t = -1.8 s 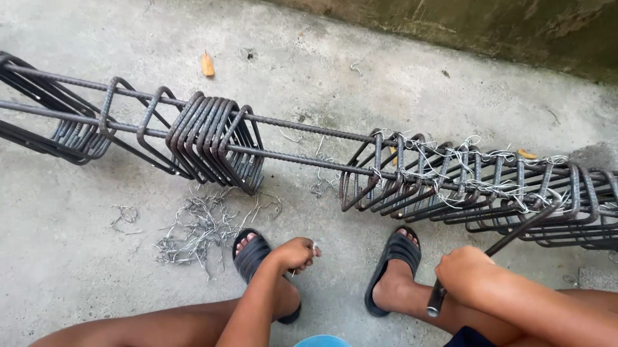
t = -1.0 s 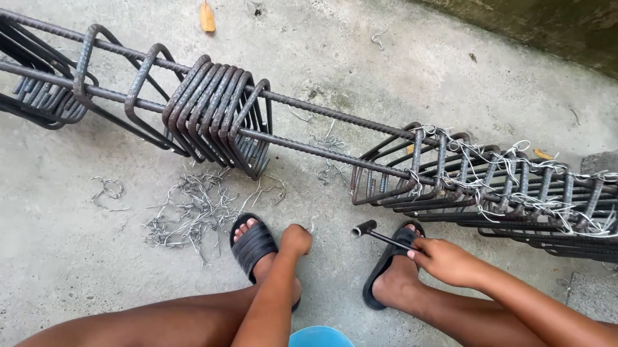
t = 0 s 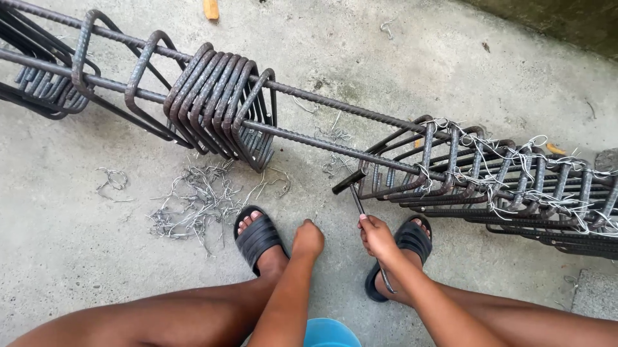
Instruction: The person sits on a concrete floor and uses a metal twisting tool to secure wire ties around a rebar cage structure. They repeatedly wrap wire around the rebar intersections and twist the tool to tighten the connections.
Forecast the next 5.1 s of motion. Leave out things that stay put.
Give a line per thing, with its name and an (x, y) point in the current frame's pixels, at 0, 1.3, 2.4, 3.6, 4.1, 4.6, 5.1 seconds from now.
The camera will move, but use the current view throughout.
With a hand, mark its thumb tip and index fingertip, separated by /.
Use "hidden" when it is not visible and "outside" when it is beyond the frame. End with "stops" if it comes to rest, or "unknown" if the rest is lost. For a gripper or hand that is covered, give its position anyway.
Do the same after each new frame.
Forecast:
T-handle metal twisting tool: (367, 227) (350, 227) (363, 239) (350, 226) (351, 217) (351, 229) (362, 232)
piece of tie wire: (315, 216) (322, 228) (314, 219) (317, 227) (314, 226) (318, 225) (319, 217)
left hand: (312, 231)/(310, 230) (318, 241)/(315, 246) (311, 218)/(317, 238) (318, 231)/(317, 245) (317, 234)/(318, 251) (319, 232)/(318, 239) (315, 223)/(324, 235)
right hand: (365, 217)/(359, 229) (350, 232)/(353, 245) (360, 238)/(361, 253) (351, 222)/(352, 237) (350, 219)/(351, 234) (352, 229)/(355, 243) (362, 233)/(363, 246)

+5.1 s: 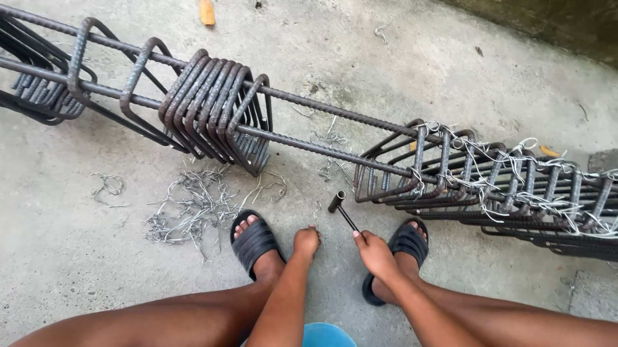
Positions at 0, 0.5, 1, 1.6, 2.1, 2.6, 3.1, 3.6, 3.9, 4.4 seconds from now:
T-handle metal twisting tool: (357, 233) (347, 235) (343, 235) (350, 232) (354, 237) (360, 233) (362, 232) (357, 233) (355, 233) (354, 240)
piece of tie wire: (315, 219) (313, 220) (312, 222) (318, 220) (319, 230) (320, 228) (314, 238) (316, 229) (312, 216) (305, 245)
left hand: (312, 225)/(321, 237) (313, 225)/(320, 236) (312, 227)/(311, 238) (316, 230)/(320, 237) (317, 235)/(319, 241) (317, 236)/(319, 242) (306, 223)/(322, 231) (313, 225)/(320, 231) (308, 217)/(315, 223) (305, 220)/(313, 223)
right hand: (358, 234)/(359, 248) (348, 240)/(352, 250) (343, 239)/(350, 247) (349, 240)/(353, 250) (355, 238)/(358, 251) (359, 237)/(362, 247) (361, 232)/(360, 246) (359, 236)/(356, 250) (356, 234)/(354, 250) (354, 243)/(352, 248)

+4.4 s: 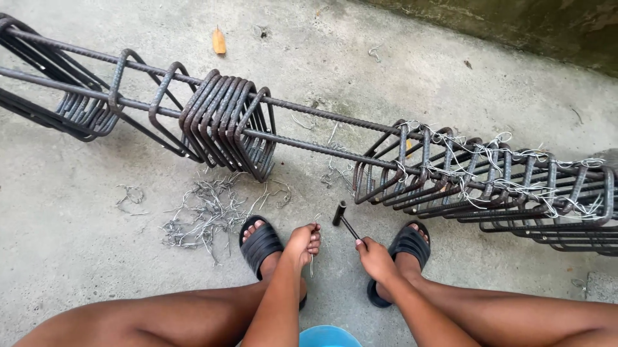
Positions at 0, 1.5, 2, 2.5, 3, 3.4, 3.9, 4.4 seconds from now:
T-handle metal twisting tool: (359, 241) (348, 249) stops
piece of tie wire: (313, 247) (318, 196) (322, 194) (324, 197) (319, 192) (345, 211) (349, 221) (344, 230)
left hand: (312, 223)/(320, 226) (314, 191)/(324, 192) (321, 196)/(327, 197) (331, 200)/(335, 208) (327, 192)/(337, 205) (355, 219)/(353, 231) (361, 228)/(358, 255) (343, 234)/(337, 243)
right hand: (359, 243)/(358, 250) (334, 217)/(333, 215) (325, 225)/(328, 223) (337, 221)/(336, 219) (354, 188)/(351, 194) (350, 191)/(335, 199) (359, 186)/(345, 198) (349, 195)/(342, 211)

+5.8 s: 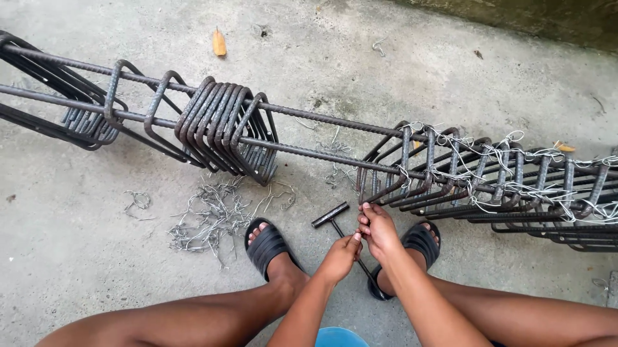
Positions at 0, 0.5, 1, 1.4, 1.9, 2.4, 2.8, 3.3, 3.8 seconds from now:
piece of tie wire: (360, 231) (348, 234) (358, 235) (365, 234) (352, 224) (350, 230) (356, 240) (366, 250) (369, 253)
left hand: (358, 234)/(361, 254) (355, 239)/(361, 241) (354, 242)/(348, 248) (356, 253)/(352, 252) (346, 242)/(342, 245) (342, 244)/(338, 247) (351, 249)/(346, 252) (358, 262)/(352, 261) (364, 259)/(354, 265)
right hand: (367, 203)/(362, 207) (345, 217)/(345, 217) (369, 200)/(378, 218) (369, 202)/(367, 218) (356, 216)/(353, 214) (362, 213)/(352, 218) (374, 213)/(365, 222) (375, 219)/(373, 227) (387, 222)/(388, 225)

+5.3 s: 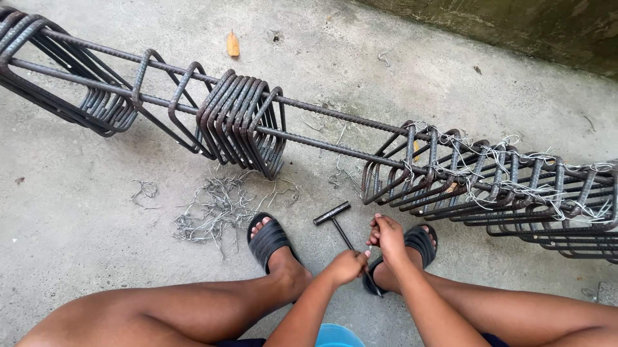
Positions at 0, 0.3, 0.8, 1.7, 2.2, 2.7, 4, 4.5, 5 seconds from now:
piece of tie wire: (369, 249) (354, 246) (358, 237) (359, 233) (353, 231) (349, 227) (345, 217) (391, 201) (520, 157)
square rebar stirrup: (267, 132) (267, 132) (267, 132) (312, 139) (369, 153) (369, 154) (376, 144) stops
left hand: (367, 252)/(364, 270) (355, 245)/(356, 249) (346, 246)/(345, 248) (348, 244)/(346, 246) (341, 243)/(339, 246) (338, 240)/(336, 243) (335, 232)/(339, 236) (367, 208)/(368, 218) (486, 155)/(468, 161)
right hand: (378, 215)/(371, 224) (361, 223)/(359, 210) (273, 152)/(271, 114) (317, 165)/(313, 102) (372, 180)/(367, 118) (377, 181)/(372, 120) (394, 133)/(402, 87) (502, 119)/(504, 106) (490, 102)/(439, 113)

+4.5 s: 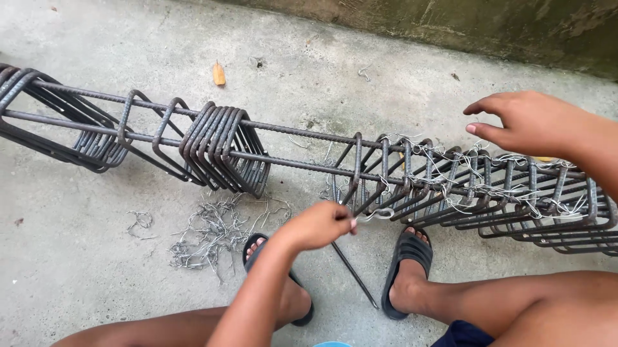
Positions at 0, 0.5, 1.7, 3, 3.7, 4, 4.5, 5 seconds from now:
piece of tie wire: (373, 216) (480, 169) (436, 177) (403, 181) (401, 179) (411, 155) (386, 152) (303, 128)
left hand: (350, 225)/(352, 235) (447, 169)/(434, 175) (424, 172)/(413, 184) (395, 180)/(389, 198) (392, 168)/(399, 155) (402, 167)/(408, 143) (387, 137)/(385, 136) (304, 125)/(299, 127)
right hand: (471, 128)/(473, 115) (452, 115)/(409, 128) (414, 133)/(388, 135) (410, 181)/(419, 203) (414, 185)/(426, 200) (404, 171)/(414, 190) (389, 171)/(398, 188) (359, 190)/(353, 131)

